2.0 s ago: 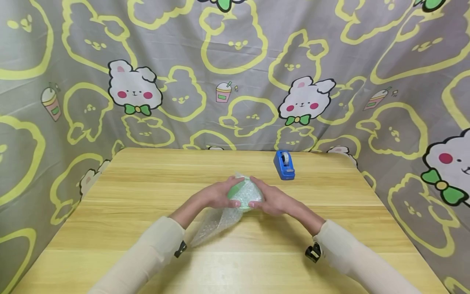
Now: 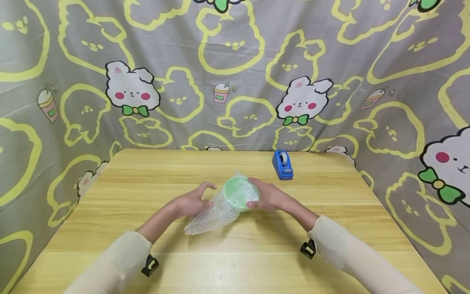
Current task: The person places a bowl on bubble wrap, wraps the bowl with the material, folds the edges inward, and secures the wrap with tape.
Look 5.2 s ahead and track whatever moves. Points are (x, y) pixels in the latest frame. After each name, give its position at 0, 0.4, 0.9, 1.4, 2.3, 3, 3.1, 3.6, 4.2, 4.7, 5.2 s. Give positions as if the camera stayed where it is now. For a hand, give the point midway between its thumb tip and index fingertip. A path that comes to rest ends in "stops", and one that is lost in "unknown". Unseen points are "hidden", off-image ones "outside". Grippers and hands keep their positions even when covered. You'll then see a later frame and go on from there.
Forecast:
bubble wrap sheet: (226, 207) (226, 206) (224, 206) (223, 206) (225, 202) (236, 197) stops
left hand: (215, 197) (220, 192) (218, 195) (218, 196) (211, 199) (225, 192) (227, 190) (232, 185) (237, 187) stops

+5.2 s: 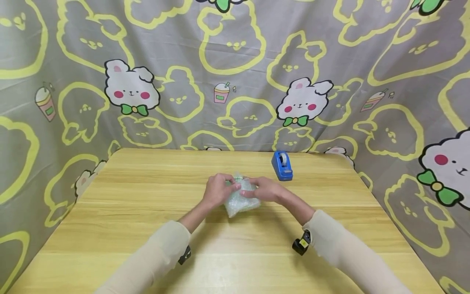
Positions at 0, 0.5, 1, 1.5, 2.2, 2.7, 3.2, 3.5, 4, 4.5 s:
right hand: (242, 187) (244, 185) (243, 183) (244, 185) (245, 182) stops

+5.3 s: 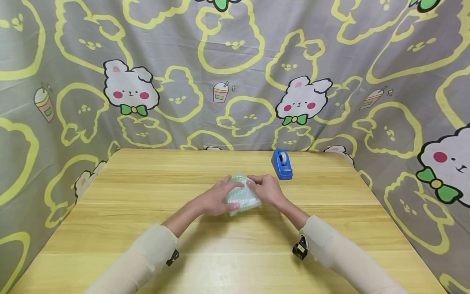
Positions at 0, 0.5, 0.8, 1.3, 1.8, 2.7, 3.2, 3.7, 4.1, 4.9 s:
right hand: (247, 181) (249, 178) (252, 176) (252, 181) (253, 181) (255, 181) (278, 165) (287, 168) stops

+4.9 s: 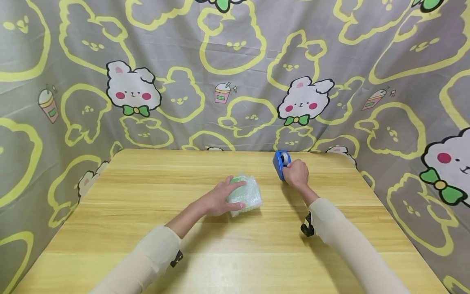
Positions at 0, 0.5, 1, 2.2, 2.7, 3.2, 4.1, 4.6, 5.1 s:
strip of clear tape: hidden hidden (289, 162) (289, 167) (291, 170) (290, 174) (290, 177) (289, 177) (282, 173)
right hand: (290, 172) (290, 167) (295, 165) (294, 173) (294, 173) (294, 180) (293, 182) (293, 183) (287, 176)

